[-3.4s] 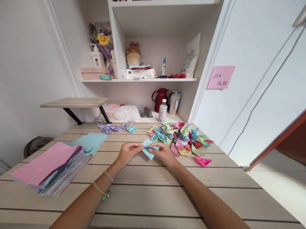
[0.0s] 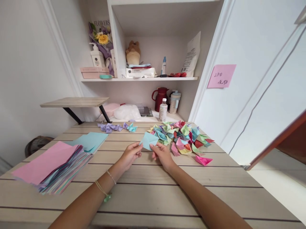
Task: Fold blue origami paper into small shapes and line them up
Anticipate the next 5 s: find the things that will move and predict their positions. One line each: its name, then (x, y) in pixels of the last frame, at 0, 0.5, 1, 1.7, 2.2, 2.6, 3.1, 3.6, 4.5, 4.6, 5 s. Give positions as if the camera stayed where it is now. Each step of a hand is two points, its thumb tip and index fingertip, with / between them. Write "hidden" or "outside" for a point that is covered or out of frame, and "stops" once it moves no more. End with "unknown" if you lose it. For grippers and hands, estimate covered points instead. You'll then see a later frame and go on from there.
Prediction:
light blue origami paper: (149, 141) (148, 140) (147, 144) (148, 142) (148, 145) (149, 149) (149, 149) (147, 148) (144, 147) (144, 148) (143, 151)
left hand: (143, 146)/(143, 148) (145, 149)/(146, 146) (143, 147)/(144, 145) (143, 147)/(145, 148) (146, 149)/(143, 142) (148, 154)/(145, 151) (147, 153)/(146, 153) (148, 155)/(147, 155) (147, 153)/(148, 151) (147, 154)/(147, 151) (144, 148)/(146, 150)
right hand: (152, 146)/(152, 149) (153, 145)/(152, 145) (152, 148)/(152, 146) (155, 145)/(154, 147) (152, 148)/(155, 149) (149, 151)/(149, 149) (151, 149)/(151, 149) (148, 152)/(149, 144) (150, 149)/(149, 148) stops

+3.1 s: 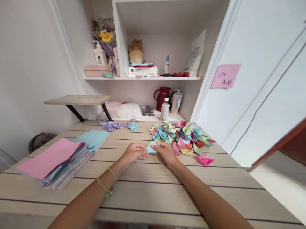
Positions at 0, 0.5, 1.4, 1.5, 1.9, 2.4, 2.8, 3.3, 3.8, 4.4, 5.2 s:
light blue origami paper: (151, 148) (149, 146) (145, 146) (145, 147) (145, 149) (146, 148) stops
left hand: (149, 151)/(147, 151) (149, 154)/(148, 153) (149, 152)/(149, 149) (149, 153)/(148, 149) (146, 146)/(148, 148) (146, 148)/(144, 141) (148, 150)/(149, 148) (146, 148)/(144, 146) (146, 148)/(144, 146) (145, 147)/(146, 151) (145, 147)/(145, 145)
right hand: (153, 147)/(152, 148) (150, 150)/(150, 143) (152, 147)/(151, 146) (152, 148)/(151, 148) (151, 147)/(149, 147) (149, 151)/(147, 144) (150, 148)/(147, 142) (151, 147)/(145, 146) (151, 151)/(150, 148) (153, 148)/(147, 145) (152, 149)/(147, 147)

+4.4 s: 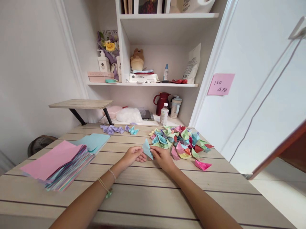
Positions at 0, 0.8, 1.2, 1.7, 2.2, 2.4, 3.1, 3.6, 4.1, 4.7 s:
left hand: (144, 150)/(145, 155) (145, 151)/(144, 149) (149, 155)/(148, 154) (146, 157)/(145, 156) (146, 156)/(147, 155) (147, 157)/(149, 155) (148, 153)/(147, 149) (146, 152)/(147, 146) (145, 151)/(145, 149) (146, 151)/(146, 152)
right hand: (152, 151)/(147, 149) (151, 153)/(147, 151) (151, 156)/(147, 156) (147, 158)/(147, 157) (150, 153)/(149, 150) (151, 153)/(149, 153) (153, 153)/(150, 148) (153, 152)/(151, 147) (151, 157)/(148, 151) (153, 149)/(152, 154)

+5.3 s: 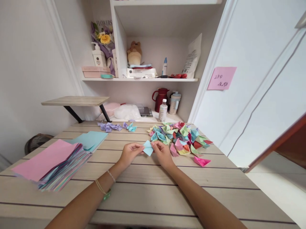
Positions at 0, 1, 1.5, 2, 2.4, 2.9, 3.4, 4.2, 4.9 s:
light blue origami paper: (148, 148) (146, 155) (146, 155) (146, 150) (147, 144) (146, 144) (146, 144) (144, 154) (148, 149)
left hand: (145, 149)/(144, 148) (145, 150)/(144, 151) (145, 150)/(145, 151) (144, 148)/(143, 148) (145, 149)/(143, 147) (142, 146)/(142, 145) (144, 148)/(143, 144) (145, 150)/(145, 151) (145, 153)/(147, 156)
right hand: (152, 144)/(150, 145) (148, 149)/(146, 146) (148, 151)/(149, 152) (147, 151)/(148, 146) (150, 146)/(150, 149) (150, 147)/(149, 145) (151, 145)/(150, 141) (149, 148)/(151, 142) (149, 148)/(147, 145)

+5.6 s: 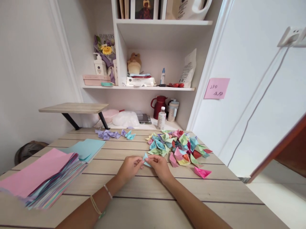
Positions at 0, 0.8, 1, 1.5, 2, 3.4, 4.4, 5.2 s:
left hand: (146, 163)/(146, 166) (147, 163)/(146, 165) (144, 159)/(142, 160) (143, 158)/(144, 160) (145, 163)/(144, 158) (143, 163)/(148, 159) stops
right hand: (147, 161)/(146, 161) (149, 154)/(147, 154) (149, 156)/(145, 156) (149, 159)/(148, 155) (148, 161)/(144, 156) (148, 161)/(146, 160) (149, 162)/(147, 163) (151, 163)/(149, 164)

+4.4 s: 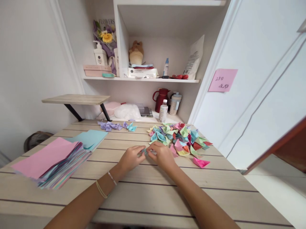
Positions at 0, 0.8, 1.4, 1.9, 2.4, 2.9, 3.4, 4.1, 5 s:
light blue origami paper: (145, 151) (146, 152) (146, 152) (146, 152) (146, 152) (147, 151) (150, 145) (146, 150) (143, 143)
left hand: (143, 154)/(148, 149) (144, 154)/(148, 149) (144, 154)/(149, 150) (144, 154)/(148, 152) (144, 154)/(149, 151) (145, 153)/(150, 149) (146, 148)/(147, 144) (147, 151)/(145, 147) (142, 146)/(140, 141)
right hand: (150, 151)/(148, 152) (151, 152)/(150, 153) (149, 154)/(148, 152) (149, 154)/(148, 152) (149, 155)/(148, 150) (150, 153)/(152, 153) (150, 147)/(152, 145) (147, 150)/(146, 148) (149, 149)/(147, 146)

